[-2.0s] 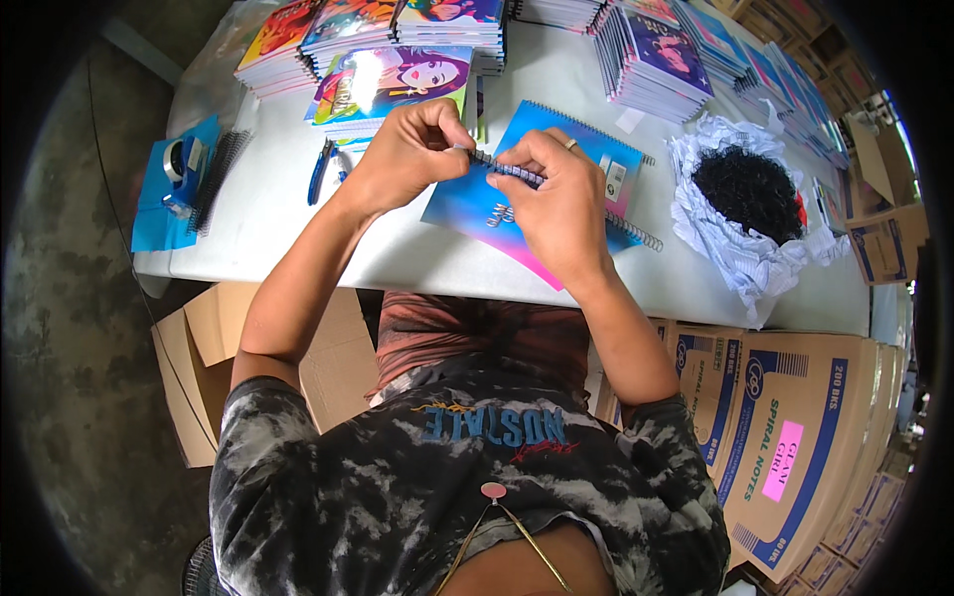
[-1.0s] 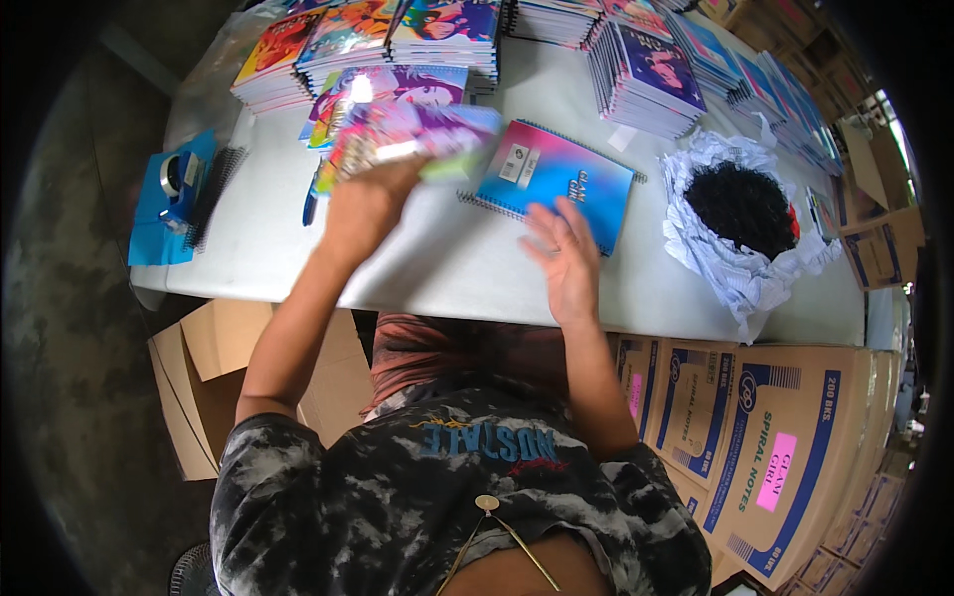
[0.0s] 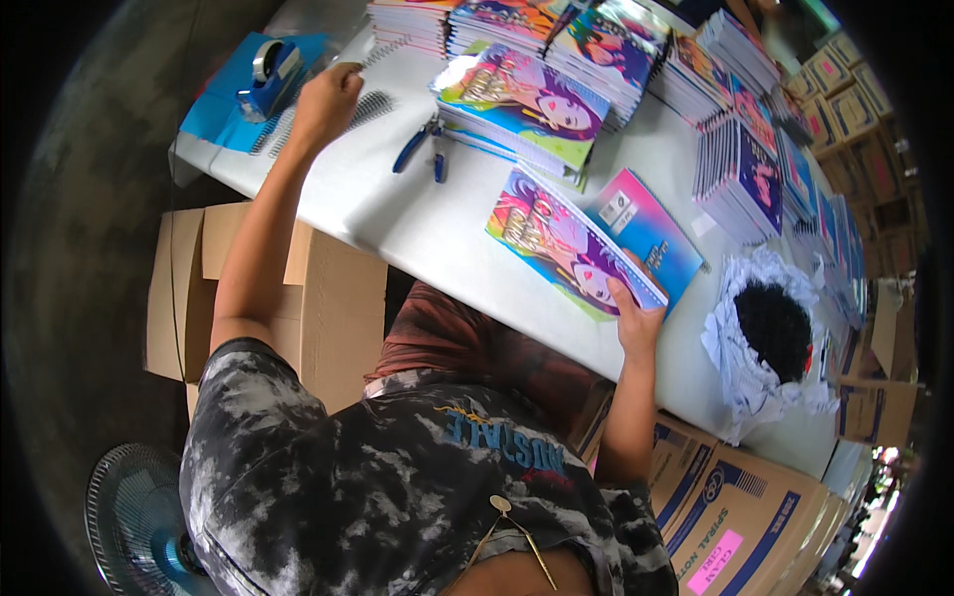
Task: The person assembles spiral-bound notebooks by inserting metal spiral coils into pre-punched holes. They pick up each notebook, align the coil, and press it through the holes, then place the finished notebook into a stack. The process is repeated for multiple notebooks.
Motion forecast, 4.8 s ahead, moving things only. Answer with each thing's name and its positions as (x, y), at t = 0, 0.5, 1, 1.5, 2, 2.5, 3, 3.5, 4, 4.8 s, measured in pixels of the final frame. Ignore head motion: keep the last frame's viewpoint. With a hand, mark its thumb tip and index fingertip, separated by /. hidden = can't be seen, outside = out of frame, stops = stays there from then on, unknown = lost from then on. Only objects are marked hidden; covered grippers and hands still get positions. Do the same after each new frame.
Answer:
black metal spiral coil: (346, 83) (389, 116) (447, 165) (442, 162) (452, 159) (442, 163) (447, 151) (440, 150) (448, 144) (457, 147)
left hand: (356, 75)/(357, 71) (524, 212)/(522, 167) (511, 155)/(494, 170) (525, 146)/(507, 154) (514, 147)/(496, 171) (522, 148)/(498, 164) (505, 176)/(518, 153) (508, 167)/(511, 154) (507, 167)/(505, 157) (507, 169)/(518, 148)

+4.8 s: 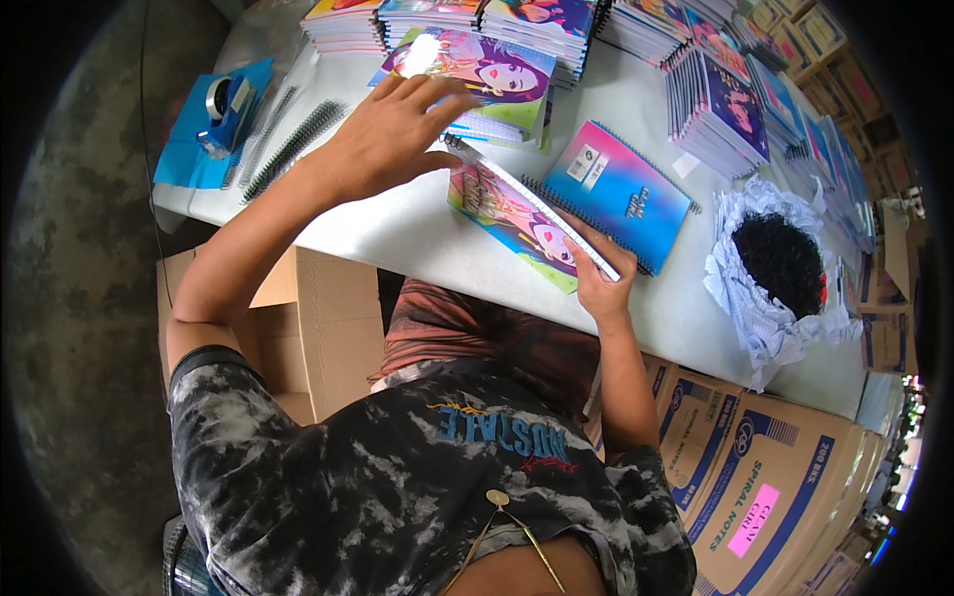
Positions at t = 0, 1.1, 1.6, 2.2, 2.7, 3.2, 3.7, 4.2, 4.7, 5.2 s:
Glam Girl notebook with illustrated cover: (526, 215) (488, 241) (509, 233) (515, 226) (514, 228) (497, 235) (495, 235) (479, 212) (467, 210) (566, 273)
black metal spiral coil: (395, 137) (352, 178) (371, 168) (380, 156) (380, 151) (404, 158) (420, 164) (440, 155) (436, 171) (622, 239)
left hand: (450, 146)/(455, 123) (420, 139)/(399, 62) (425, 168)/(418, 153) (431, 146)/(421, 150) (477, 200)/(469, 110) (476, 280)/(453, 185) (475, 288)/(460, 208) (499, 317)/(502, 209) (526, 289)/(509, 187) (549, 188)/(553, 174)
right hand: (569, 241)/(568, 216) (542, 263)/(531, 239) (562, 244)/(560, 223) (565, 237)/(565, 219) (553, 246)/(551, 220) (541, 255)/(529, 228) (530, 257)/(525, 228) (510, 252)/(515, 213) (502, 257)/(507, 213) (586, 210)/(584, 207)

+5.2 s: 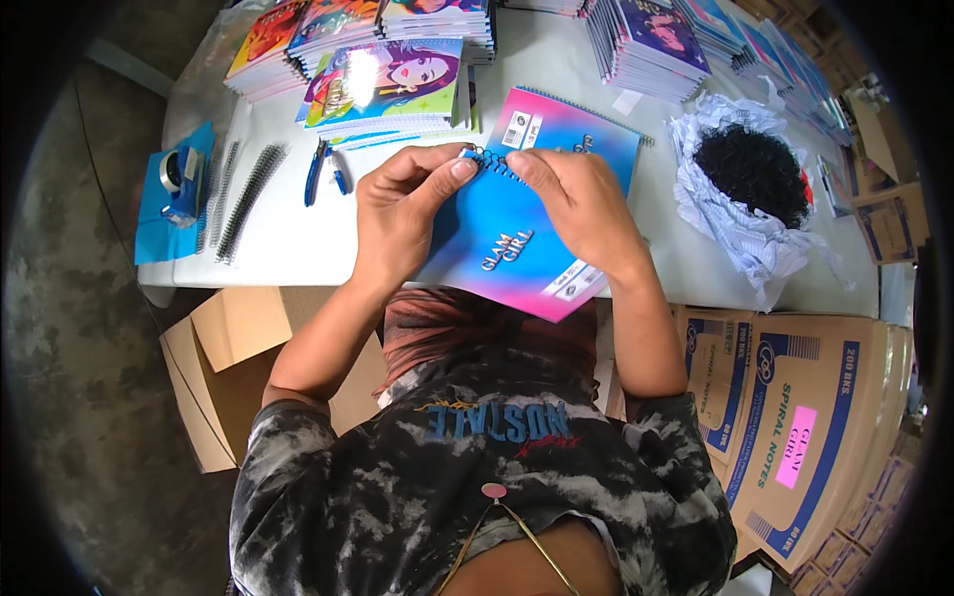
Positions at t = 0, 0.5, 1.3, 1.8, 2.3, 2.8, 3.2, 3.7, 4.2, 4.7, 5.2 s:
Glam Girl notebook with illustrated cover: (511, 241) (513, 232) (562, 134) stops
Glam Girl notebook with illustrated cover: (382, 82) (382, 82) (382, 82) (429, 106) (473, 190) (477, 180) (475, 178) (473, 179) (473, 180) (475, 188) (468, 202)
black metal spiral coil: (559, 191) (575, 206) (576, 94) stops
black metal spiral coil: hidden hidden hidden hidden hidden (237, 177) (316, 178) (318, 198) (314, 197) (300, 157) (308, 160)
left hand: (462, 164)/(466, 150) (475, 166)/(478, 158) (502, 130)/(496, 128) (356, 151)/(383, 132) (328, 166)/(327, 147) (253, 144)/(262, 139) (354, 150)/(361, 170) (350, 131)/(337, 171) (354, 132)/(340, 169) (376, 159)/(370, 134) (368, 175)/(371, 149)
right hand: (510, 173)/(515, 172) (504, 182)/(518, 171) (615, 163)/(627, 153) (545, 159)/(534, 143) (516, 207)/(516, 180) (519, 185)/(517, 159) (518, 185)/(514, 159) (516, 189)/(508, 167) (517, 188)/(512, 163) (520, 194)/(513, 171) (511, 209)/(499, 185)

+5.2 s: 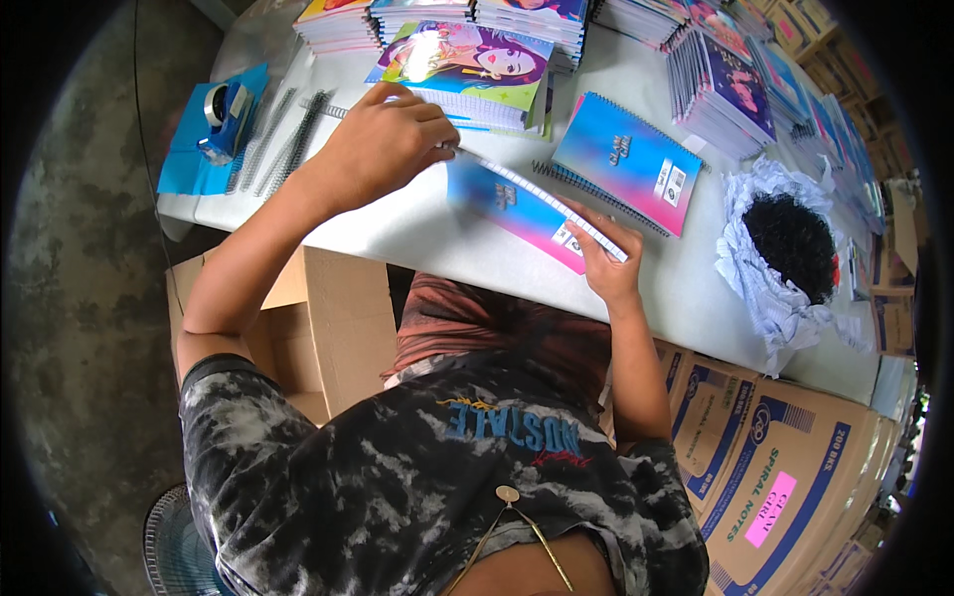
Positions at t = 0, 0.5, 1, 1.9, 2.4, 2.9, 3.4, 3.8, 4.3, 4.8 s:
Glam Girl notebook with illustrated cover: (528, 209) (499, 223) (494, 227) (472, 229) (468, 218) (456, 200) (448, 198) (556, 242) (552, 245) (598, 198)
black metal spiral coil: (380, 125) (357, 146) (377, 158) (402, 176) (423, 166) (426, 158) (443, 161) (598, 195) (619, 233) (620, 138)
left hand: (439, 157)/(451, 132) (451, 188)/(372, 111) (479, 265)/(443, 162) (501, 307)/(495, 201) (514, 323)/(513, 218) (508, 328)/(508, 233) (526, 310)/(528, 193) (526, 171)/(527, 151) (540, 174)/(538, 169) (567, 139)/(559, 83)
right hand: (571, 227)/(567, 201) (547, 243)/(536, 218) (541, 244)/(528, 215) (499, 247)/(490, 214) (498, 243)/(497, 203) (491, 243)/(496, 199) (490, 244)/(490, 196) (568, 178)/(558, 150) (553, 194)/(573, 177) (658, 177)/(682, 154)

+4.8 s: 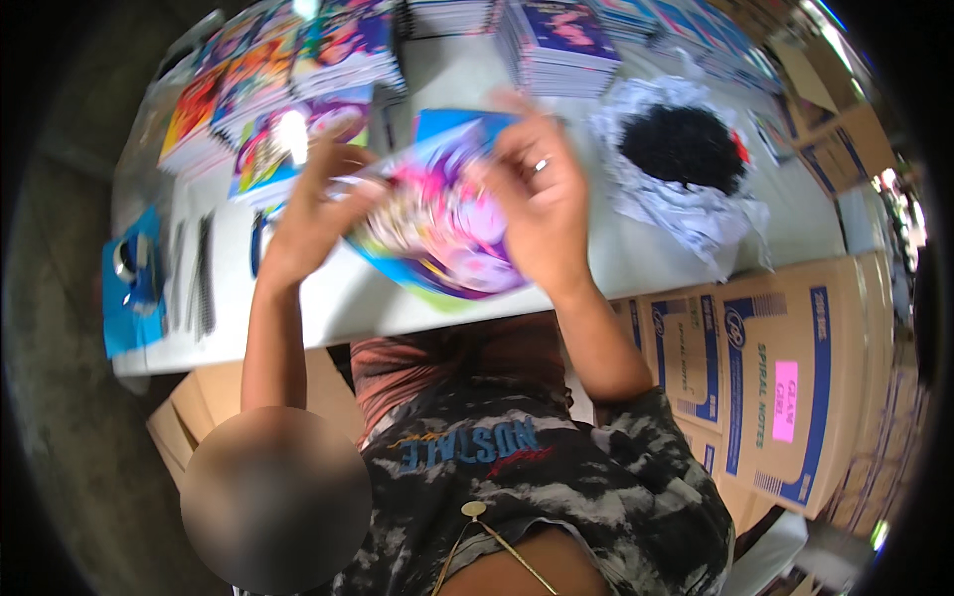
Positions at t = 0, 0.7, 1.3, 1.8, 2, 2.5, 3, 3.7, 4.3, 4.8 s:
Glam Girl notebook with illustrated cover: (435, 216) (464, 157) stops
Glam Girl notebook with illustrated cover: (301, 140) (301, 144) (386, 238) (380, 249) (379, 237) (378, 235) (375, 240) (382, 249) (376, 257) (376, 254)
black metal spiral coil: (425, 153) (461, 196) stops
black metal spiral coil: hidden hidden hidden (175, 267) (181, 258) (250, 268) (250, 277) (241, 259) (237, 262) (238, 254)
left hand: (381, 181)/(362, 129) (323, 182)/(314, 154) (341, 269)/(332, 235) (186, 236)/(182, 242) (193, 226)/(197, 208) (275, 230)/(290, 252) (265, 209)/(273, 252) (288, 255)/(284, 233) (282, 243)/(283, 228) (287, 241)/(277, 222)
right hand: (471, 170)/(485, 135) (513, 187)/(560, 164) (436, 247)/(437, 230) (440, 240)/(433, 215) (438, 231)/(430, 205) (438, 226)/(428, 205) (436, 235)/(417, 217) (440, 250)/(431, 231) (430, 257)/(423, 239) (441, 256)/(416, 236)

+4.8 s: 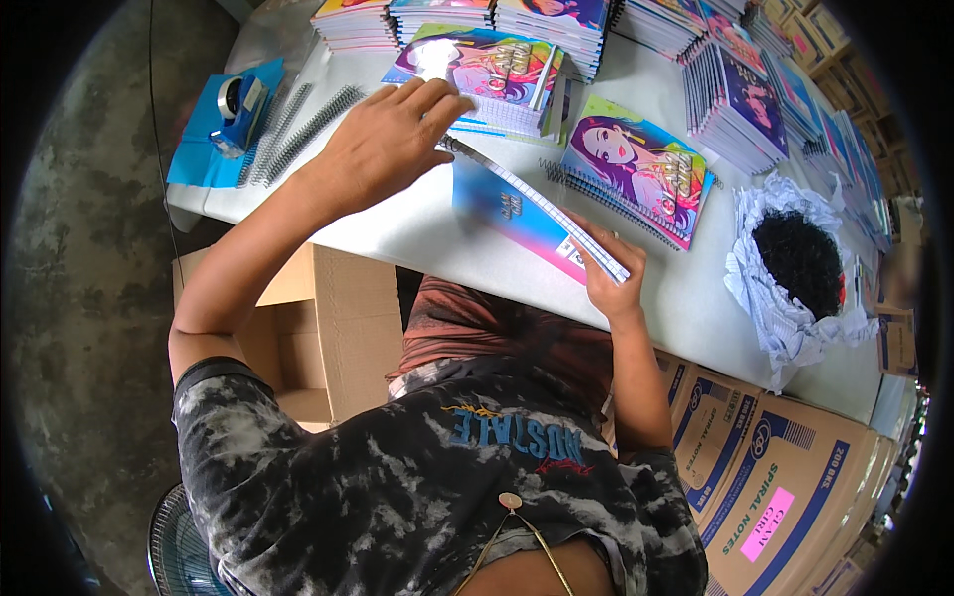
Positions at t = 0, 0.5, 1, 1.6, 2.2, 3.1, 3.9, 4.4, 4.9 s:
Glam Girl notebook with illustrated cover: (529, 212) (521, 234) (514, 251) (519, 231) (525, 234) (527, 240) (517, 243) (517, 244) (532, 238)
black metal spiral coil: (388, 137) (406, 153) (380, 170) (426, 138) (425, 145) (412, 161) (408, 172) (413, 163) (422, 150)
left hand: (445, 151)/(448, 129) (476, 258)/(449, 168) (483, 304)/(467, 215) (493, 291)/(480, 210) (486, 186)/(488, 172) (474, 194)/(486, 179) (461, 217)/(469, 191) (501, 299)/(490, 215) (478, 185)/(498, 148)
right hand: (579, 245)/(571, 215) (565, 260)/(561, 232) (547, 266)/(547, 237) (556, 252)/(554, 225) (566, 250)/(562, 226) (555, 255)/(554, 224) (555, 259)/(550, 232) (552, 260)/(546, 231) (569, 235)/(568, 215)

